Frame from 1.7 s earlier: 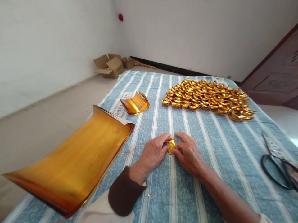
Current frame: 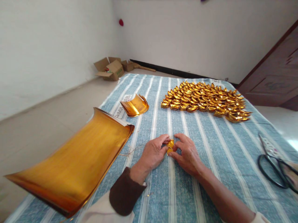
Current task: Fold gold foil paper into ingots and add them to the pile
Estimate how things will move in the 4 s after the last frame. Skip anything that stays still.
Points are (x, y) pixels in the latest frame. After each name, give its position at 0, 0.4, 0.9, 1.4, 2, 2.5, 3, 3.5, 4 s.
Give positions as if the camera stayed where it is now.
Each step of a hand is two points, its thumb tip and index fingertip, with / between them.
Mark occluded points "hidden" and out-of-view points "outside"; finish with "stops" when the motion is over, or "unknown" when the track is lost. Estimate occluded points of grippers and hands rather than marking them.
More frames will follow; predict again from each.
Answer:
small folded gold foil piece: (170, 147) (170, 147) (170, 147) (169, 146) (171, 140) (170, 142) (171, 142) stops
left hand: (167, 149)/(172, 139) (167, 149)/(172, 138) (165, 148)/(170, 136) (166, 147)/(168, 138) (171, 145)/(167, 141) (170, 142)/(169, 141) (171, 142)/(170, 143) (173, 143)/(172, 143) (173, 144)/(171, 144)
right hand: (171, 152)/(173, 153) (173, 150)/(174, 152) (171, 151)/(174, 153) (171, 152)/(174, 153) (174, 146)/(179, 149) (174, 148)/(172, 148) (173, 147)/(175, 152) (176, 145)/(178, 150) (175, 145)/(175, 150)

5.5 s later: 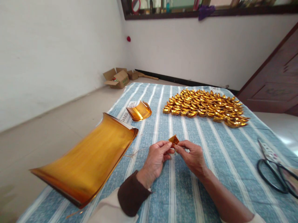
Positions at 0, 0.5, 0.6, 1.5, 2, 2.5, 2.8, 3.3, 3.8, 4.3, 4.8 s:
right hand: (175, 146)/(175, 150) (175, 146)/(175, 150) (175, 146)/(175, 149) (176, 147)/(174, 140) (176, 148)/(172, 142) (177, 148)/(173, 143) (176, 149)/(172, 145) (176, 147)/(172, 144) (176, 147)/(174, 146) (175, 148)/(172, 142) (176, 148)/(172, 143)

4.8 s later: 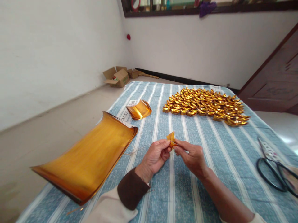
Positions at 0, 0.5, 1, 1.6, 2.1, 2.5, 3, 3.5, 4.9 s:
small folded gold foil piece: (171, 139) (171, 139) (173, 140) (171, 139) (171, 140) (171, 140) (171, 139) (172, 139) (175, 149)
left hand: (171, 142)/(172, 143) (166, 139)/(170, 139) (169, 141)/(172, 139) (170, 142)/(172, 140) (172, 142)/(172, 142) (173, 142)/(173, 142) (174, 142)/(174, 143) (169, 139)/(169, 138) (175, 147)/(174, 149)
right hand: (175, 147)/(172, 142) (176, 146)/(172, 142) (180, 143)/(175, 140) (177, 146)/(172, 140) (176, 147)/(171, 142) (175, 147)/(171, 139) (175, 146)/(171, 140) (178, 145)/(171, 141) (177, 146)/(174, 149)

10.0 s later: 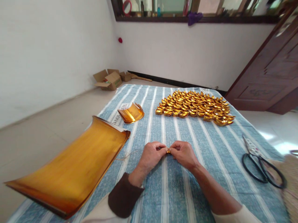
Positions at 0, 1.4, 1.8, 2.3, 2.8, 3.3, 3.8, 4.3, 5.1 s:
small folded gold foil piece: (168, 151) (168, 147) (168, 145) stops
left hand: (168, 149)/(168, 150) (162, 141)/(165, 147) (161, 144)/(165, 143) (162, 145)/(164, 143) (162, 145)/(164, 142) (162, 144)/(163, 142) (161, 144)/(162, 142) (165, 147)/(165, 142) (164, 145)/(162, 138)
right hand: (170, 150)/(170, 154) (172, 140)/(170, 146) (173, 137)/(170, 144) (174, 137)/(170, 144) (173, 139)/(171, 145) (173, 139)/(172, 147) (173, 139)/(170, 144) (173, 140)/(172, 142) (173, 140)/(172, 142)

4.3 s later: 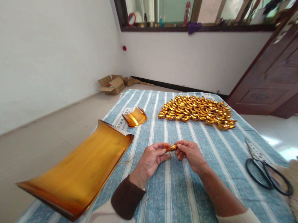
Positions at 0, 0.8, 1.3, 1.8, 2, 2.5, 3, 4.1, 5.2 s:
small folded gold foil piece: (172, 147) (172, 147) (171, 147) (170, 147) (170, 148) (170, 149) (171, 152) (174, 149) (174, 153)
left hand: (168, 150)/(169, 146) (168, 148)/(165, 142) (170, 150)/(172, 147) (167, 147)/(169, 146) (167, 148)/(169, 148) (168, 149)/(168, 149) (170, 150)/(170, 151) (168, 148)/(171, 149) (171, 156)/(174, 152)
right hand: (176, 144)/(175, 145) (176, 144)/(175, 145) (178, 144)/(176, 144) (176, 145)/(173, 146) (175, 146)/(172, 147) (174, 155)/(170, 146) (171, 154)/(167, 150) (180, 143)/(175, 142) (178, 152)/(177, 158)

